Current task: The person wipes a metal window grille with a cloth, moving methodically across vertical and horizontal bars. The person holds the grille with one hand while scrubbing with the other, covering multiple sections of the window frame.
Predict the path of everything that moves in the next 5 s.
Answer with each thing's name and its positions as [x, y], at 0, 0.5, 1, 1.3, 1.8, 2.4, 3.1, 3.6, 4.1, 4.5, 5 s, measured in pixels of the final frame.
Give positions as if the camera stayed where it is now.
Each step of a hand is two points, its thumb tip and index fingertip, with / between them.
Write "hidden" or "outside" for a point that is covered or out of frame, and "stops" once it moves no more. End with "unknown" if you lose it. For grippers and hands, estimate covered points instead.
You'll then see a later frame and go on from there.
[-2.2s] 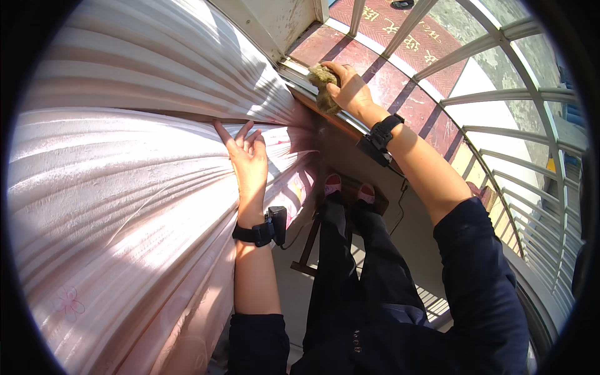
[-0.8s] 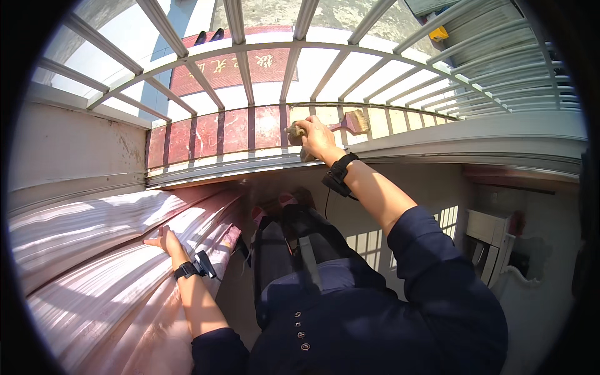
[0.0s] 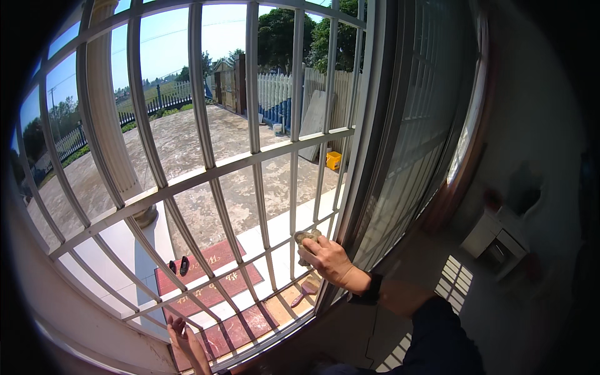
olive green cleaning cloth: [306, 244] [340, 295] [366, 300] [360, 307] [275, 334] outside outside outside [198, 371] [267, 366] [329, 335]
sliding glass window panel: [412, 131] [400, 146] [390, 165] [370, 184] [260, 229] [167, 261] [112, 216] [213, 271] stops
pink floral curtain: [66, 337] [66, 337] [66, 337] [66, 337] [66, 337] hidden hidden outside stops
left hand: [186, 325]/[171, 314] [344, 238]/[332, 221] [335, 233]/[338, 219] [318, 240]/[319, 232] [219, 309]/[215, 302] unknown
right hand: [311, 259]/[304, 254] [351, 302]/[343, 294] [372, 300]/[367, 290] [364, 305]/[358, 292] [282, 332]/[254, 314] outside/[149, 357] outside/[119, 363] [161, 374]/[144, 365] [186, 362]/[165, 346] [276, 362]/[247, 345] [346, 332]/[327, 319]

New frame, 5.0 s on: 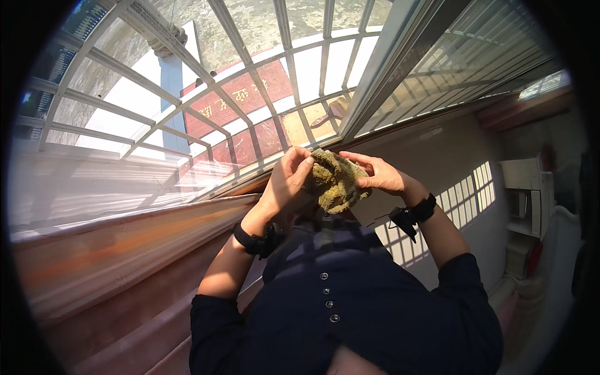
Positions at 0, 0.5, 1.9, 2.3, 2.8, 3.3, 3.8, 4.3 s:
olive green cleaning cloth: [335, 180] [429, 168] [420, 201] [408, 179] [438, 133] [249, 35] hidden hidden
left hand: [311, 160]/[311, 160] [427, 147]/[422, 144] [392, 178]/[395, 172] [400, 160]/[405, 172] [427, 193]/[451, 148] [84, 169]/[41, 164] [77, 131]/[33, 148] unknown
right hand: [356, 184]/[341, 155] [447, 179]/[443, 171] [451, 214]/[449, 211] [422, 190]/[424, 176] [447, 152]/[429, 125] [241, 68]/[245, 15] unknown

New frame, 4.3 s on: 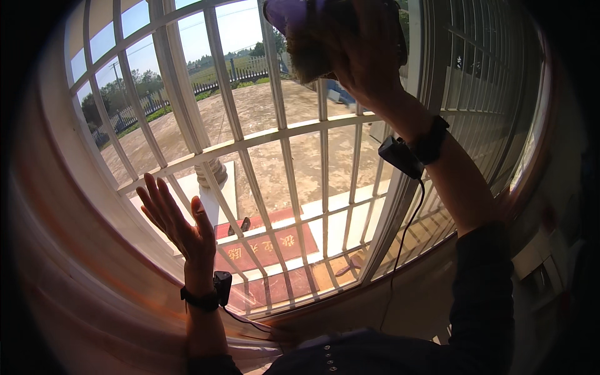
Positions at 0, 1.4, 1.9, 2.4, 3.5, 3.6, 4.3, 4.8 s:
olive green cleaning cloth: [319, 37] hidden [98, 4] hidden hidden hidden hidden [108, 215]
pink floral curtain: [84, 262] hidden hidden hidden hidden hidden hidden [46, 303]
left hand: [198, 200]/[161, 177] [76, 178]/[47, 172] [49, 192]/[31, 181] [54, 200]/[34, 187] [56, 201]/[34, 190] [56, 200]/[35, 189] [50, 201]/[34, 188] [49, 201]/[34, 187]

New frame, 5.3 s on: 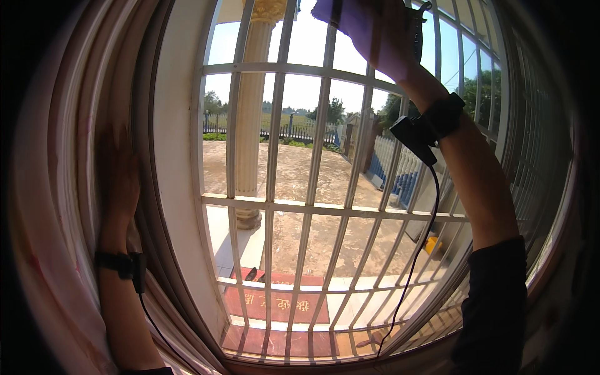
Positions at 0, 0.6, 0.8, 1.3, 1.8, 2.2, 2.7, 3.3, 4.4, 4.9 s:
olive green cleaning cloth: [361, 19] [491, 48] [352, 61] [494, 113] [234, 268] [491, 149] [208, 289] [232, 331] [306, 233] [329, 319]
pink floral curtain: [61, 197] [82, 148] [83, 168] [91, 214] [91, 273] [89, 289] [65, 321] [79, 342] [103, 317] [169, 314]
left hand: [128, 154]/[123, 126] [124, 155]/[120, 129] [125, 153]/[117, 128] [129, 157]/[122, 129] [127, 150]/[122, 123] [138, 154]/[132, 123] [131, 148]/[133, 115] [131, 139]/[136, 108] [140, 177]/[127, 145] [249, 213]/[236, 166]
right hand: [340, 33]/[346, 4] [467, 37]/[467, 25] [340, 96]/[337, 61] [469, 122]/[481, 102] [238, 272]/[212, 257] [469, 152]/[479, 134] [202, 293]/[186, 286] [234, 333]/[217, 331] [313, 251]/[300, 234] [325, 307]/[314, 297]

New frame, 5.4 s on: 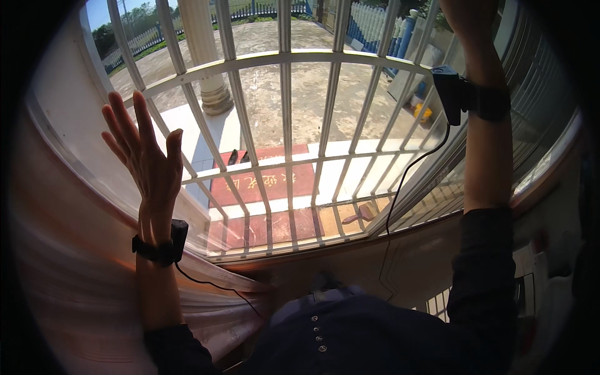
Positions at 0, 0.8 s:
olive green cleaning cloth: [346, 134] [476, 6]
left hand: [183, 135]/[138, 90] [231, 147]/[186, 100]
right hand: outside [454, 15]/outside

